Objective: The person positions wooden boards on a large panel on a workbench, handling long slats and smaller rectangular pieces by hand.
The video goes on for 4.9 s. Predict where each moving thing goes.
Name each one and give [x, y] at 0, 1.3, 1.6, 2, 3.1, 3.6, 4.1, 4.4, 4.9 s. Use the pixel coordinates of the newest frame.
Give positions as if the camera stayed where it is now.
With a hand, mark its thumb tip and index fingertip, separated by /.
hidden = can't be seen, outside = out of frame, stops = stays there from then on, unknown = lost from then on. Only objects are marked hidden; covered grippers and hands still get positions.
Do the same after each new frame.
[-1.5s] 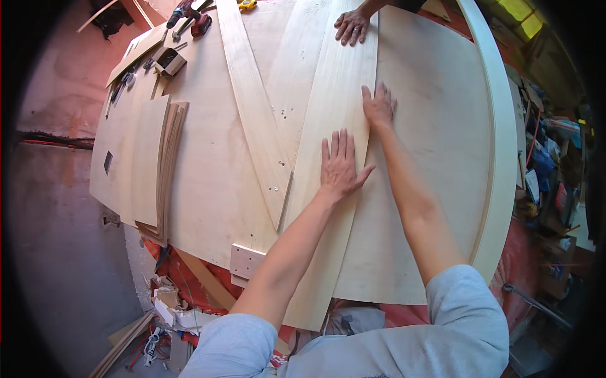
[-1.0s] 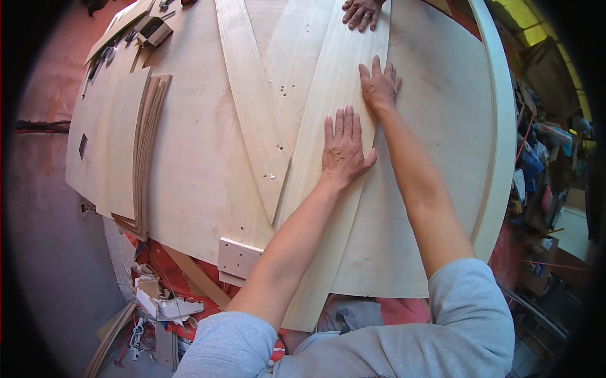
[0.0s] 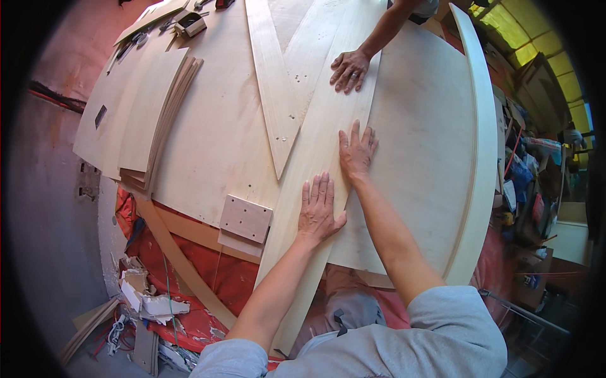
long pale wooden plank: [314, 189] [327, 167] [315, 197] [306, 217] [331, 170] [315, 202] [305, 233] [311, 238] [322, 192]
left hand: [344, 213]/[329, 179] [363, 149]/[344, 117] [355, 184]/[335, 150] [346, 216]/[327, 181] [369, 137]/[349, 107] [356, 184]/[336, 151] [344, 220]/[326, 188] [278, 264]/[271, 267] [276, 265]/[269, 276]
right hand: [341, 134]/[358, 122] [356, 86]/[369, 78] [352, 109]/[365, 99] [344, 139]/[359, 126] [361, 67]/[377, 62] [352, 100]/[370, 92] [341, 132]/[360, 120] [355, 106]/[377, 98] [352, 80]/[371, 73]

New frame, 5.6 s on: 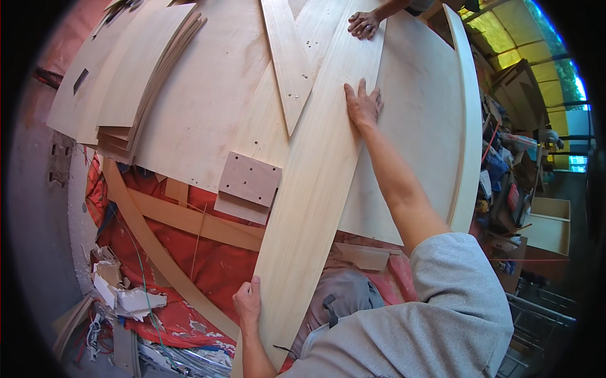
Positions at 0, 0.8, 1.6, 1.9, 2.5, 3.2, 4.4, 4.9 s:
long pale wooden plank: [311, 203] [299, 234] [315, 179] [313, 187] [303, 227] [289, 261] [359, 334] [416, 355]
left hand: [256, 278]/[253, 294] [248, 310]/[247, 321] [275, 244]/[266, 253] [270, 257]/[262, 269] [259, 304]/[252, 312] [250, 334]/[245, 339] [294, 364]/[275, 357] outside

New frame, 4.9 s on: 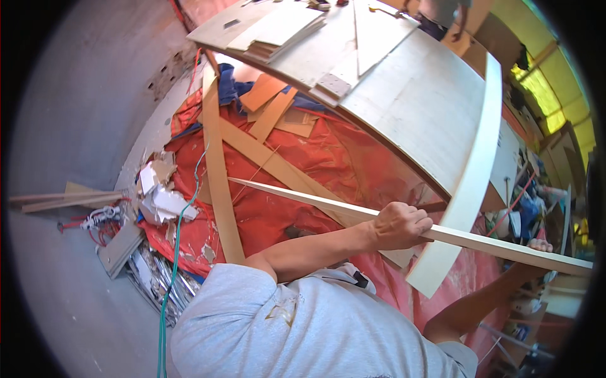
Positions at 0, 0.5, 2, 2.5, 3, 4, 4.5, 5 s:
long pale wooden plank: [431, 232] [466, 288] [482, 296] [461, 284] [455, 256] [487, 203] [374, 29] [374, 29]
left hand: [428, 241]/[419, 229] [480, 321]/[482, 316] [456, 284]/[464, 292] [450, 254]/[460, 263] [456, 221]/[468, 224] [315, 158]/[313, 150] [258, 76]/[255, 77] [273, 41]/[262, 45]
right hand: [551, 261]/[544, 253] [513, 340]/[512, 340] outside outside outside [410, 296]/[402, 286] [370, 192]/[355, 198] [293, 41]/[297, 54]

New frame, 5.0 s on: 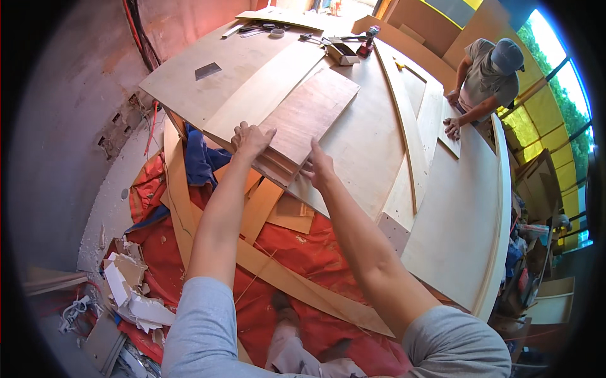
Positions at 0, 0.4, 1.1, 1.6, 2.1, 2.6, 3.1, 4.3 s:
stack of reddish plywood pieces: [308, 118] [301, 121] [309, 122] [310, 134] [302, 208] [456, 276] [481, 235] [487, 191]
left hand: [278, 130]/[256, 130] [275, 139]/[254, 142] [243, 148]/[242, 141] [270, 159]/[253, 162] [267, 229]/[270, 222] [418, 286]/[409, 272] [386, 237]/[378, 233] [225, 121]/[202, 112]
right hand: [317, 139]/[314, 153] [299, 146]/[307, 154] [304, 147]/[311, 155] [305, 168]/[309, 177] [305, 255]/[305, 252] [432, 318]/[424, 314] [476, 260]/[469, 260] [391, 265]/[391, 260]

